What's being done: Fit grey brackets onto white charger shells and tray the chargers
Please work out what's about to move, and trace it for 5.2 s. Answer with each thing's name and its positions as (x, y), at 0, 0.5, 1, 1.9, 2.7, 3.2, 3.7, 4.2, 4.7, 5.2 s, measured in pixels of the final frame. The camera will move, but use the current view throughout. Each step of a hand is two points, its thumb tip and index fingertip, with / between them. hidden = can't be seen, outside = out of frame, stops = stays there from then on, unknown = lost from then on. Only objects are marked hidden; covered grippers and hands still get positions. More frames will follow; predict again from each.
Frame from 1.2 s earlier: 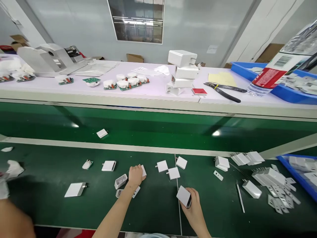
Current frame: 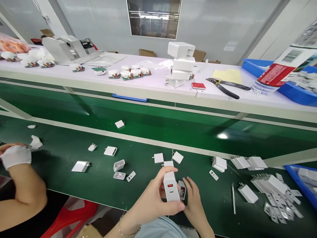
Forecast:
white charger shell: (182, 190) (182, 190) (182, 190) (182, 190) (182, 190) (182, 190) (176, 167) (175, 170) stops
white charger with port cover: (171, 187) (189, 197) (191, 173) (195, 171) stops
white charger shell: (158, 158) (158, 158) (161, 157) (161, 172) (163, 172) (162, 171) (161, 169) (161, 167) stops
white charger shell: (168, 164) (168, 164) (168, 164) (166, 170) (166, 168) stops
white charger shell: (178, 157) (178, 157) (178, 157) (178, 157) (171, 172) (171, 168) stops
white charger shell: (119, 124) (119, 124) (119, 124) (119, 124) (119, 124) (119, 124) (119, 124) (165, 121) (200, 143) (200, 167)
left hand: (184, 207)/(177, 171) (176, 197)/(174, 178) (167, 158)/(165, 152) (163, 174)/(164, 164) (164, 173)/(168, 162) (164, 177)/(168, 162) (168, 174)/(169, 160) (175, 176)/(177, 164) (187, 172)/(186, 155) (187, 175)/(187, 162)
right hand: (182, 194)/(183, 178) (192, 203)/(193, 186) (194, 177)/(191, 167) (169, 174)/(163, 165) (176, 175)/(169, 164) (184, 196)/(180, 174) (176, 168)/(173, 154) (159, 133)/(158, 129) (197, 169)/(192, 158) (184, 192)/(195, 172)

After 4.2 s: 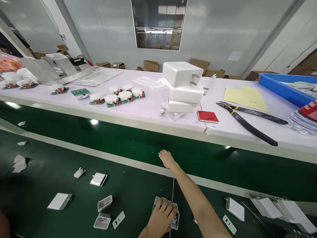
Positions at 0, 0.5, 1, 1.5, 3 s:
white charger shell: (175, 218) (176, 221) (177, 224) (178, 227) (178, 227)
white charger shell: (156, 214) (155, 212) (155, 212) (155, 212) (157, 233)
white charger shell: (162, 153) outside outside outside (186, 230)
left hand: (174, 227)/(178, 207) outside/(190, 213) outside (150, 222)/(157, 199) outside/(161, 215)
right hand: (156, 159)/(156, 153) outside/(200, 228) outside (191, 237)/(187, 216) outside

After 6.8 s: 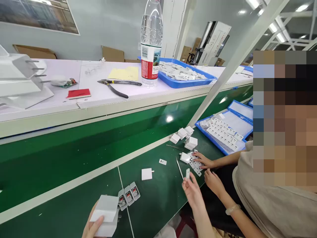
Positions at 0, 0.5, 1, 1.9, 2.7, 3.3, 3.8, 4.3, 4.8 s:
white charger shell: (128, 196) (128, 196) (128, 196) (128, 196) (128, 196) (132, 192) (163, 181) (170, 173) (174, 169)
white charger shell: (103, 223) outside outside (85, 226) (87, 230) stops
white charger shell: (107, 207) outside outside (90, 214) (96, 221) stops
white charger shell: (122, 200) (122, 200) (122, 200) (122, 200) (121, 200) (127, 197) (157, 185) (160, 180) (162, 176)
grey port bracket: (106, 233) outside outside hidden (84, 237) stops
grey port bracket: (188, 175) (166, 225) outside hidden (94, 226) stops
grey port bracket: hidden hidden hidden hidden (149, 183) (142, 206) (173, 196) (181, 185) (178, 193)
left hand: (102, 206)/(101, 199) outside/(147, 228) outside (100, 214)/(90, 209) (119, 216)/(116, 197) (130, 197)/(131, 185) (164, 191)/(157, 173) (168, 180)/(160, 163) (168, 177)/(161, 159)
right hand: (184, 176)/(185, 175) (166, 228)/(163, 208) outside (203, 162)/(196, 163) (150, 185)/(152, 185) (141, 203)/(145, 205) (174, 192)/(174, 199) (184, 181)/(179, 187) (179, 189)/(172, 177)

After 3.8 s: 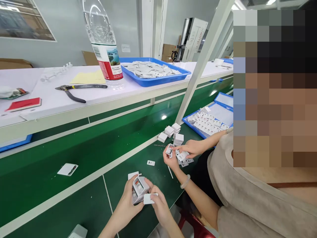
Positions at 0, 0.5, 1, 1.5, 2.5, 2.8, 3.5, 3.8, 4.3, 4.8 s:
white charger shell: (143, 184) (146, 176) (149, 172) (136, 206) (124, 215) stops
white charger shell: (137, 190) (136, 184) (140, 179) (123, 223) outside outside outside outside outside outside
grey port bracket: (150, 198) (156, 186) (148, 195) (151, 183) (101, 223) outside outside outside outside outside
left hand: (142, 195)/(137, 177) (144, 183)/(134, 167) (146, 179)/(135, 162) (132, 213)/(125, 187) outside/(88, 228) outside outside outside outside outside
right hand: (150, 195)/(152, 201) (157, 182)/(155, 189) (152, 191)/(143, 179) (150, 179)/(153, 185) (166, 163)/(156, 167) outside outside outside outside outside

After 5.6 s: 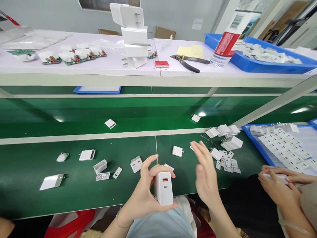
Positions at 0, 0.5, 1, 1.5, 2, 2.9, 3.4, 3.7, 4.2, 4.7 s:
white charger shell: (169, 168) (169, 168) (169, 168) (176, 167) (183, 171) (177, 171) (172, 163) hidden hidden hidden
white charger shell: (163, 188) (160, 161) (161, 163) (157, 160) stops
white charger shell: (110, 124) (110, 124) (110, 124) (110, 124) (110, 124) (110, 124) (110, 124) (153, 123) (171, 166) (175, 171)
grey port bracket: (165, 188) (161, 161) (159, 162) stops
grey port bracket: hidden hidden hidden (225, 162) (196, 173) (178, 171) (174, 163) hidden hidden hidden
left hand: (176, 201)/(157, 154) (164, 165)/(163, 155) (161, 167)/(165, 158) (177, 171)/(178, 159) (185, 181)/(183, 159) (180, 184)/(167, 161) (171, 167)/(177, 164) unknown
right hand: (188, 176)/(183, 151) (204, 159)/(203, 166) unknown

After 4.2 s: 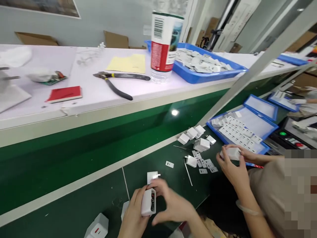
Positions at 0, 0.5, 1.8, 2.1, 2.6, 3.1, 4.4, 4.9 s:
white charger shell: hidden hidden hidden outside (140, 225) (148, 210) outside hidden
white charger shell: (125, 210) (125, 210) (125, 210) (125, 210) (125, 210) (127, 219) (134, 236) hidden
white charger shell: (149, 202) outside hidden hidden hidden outside outside (186, 224)
grey port bracket: (125, 221) (125, 221) hidden hidden hidden (127, 223) outside hidden
grey port bracket: hidden hidden outside outside outside (142, 217) outside (174, 215)
left hand: (144, 203)/(146, 185) (161, 226)/(150, 204) outside outside outside (123, 232)/(128, 206) outside/(137, 224) unknown

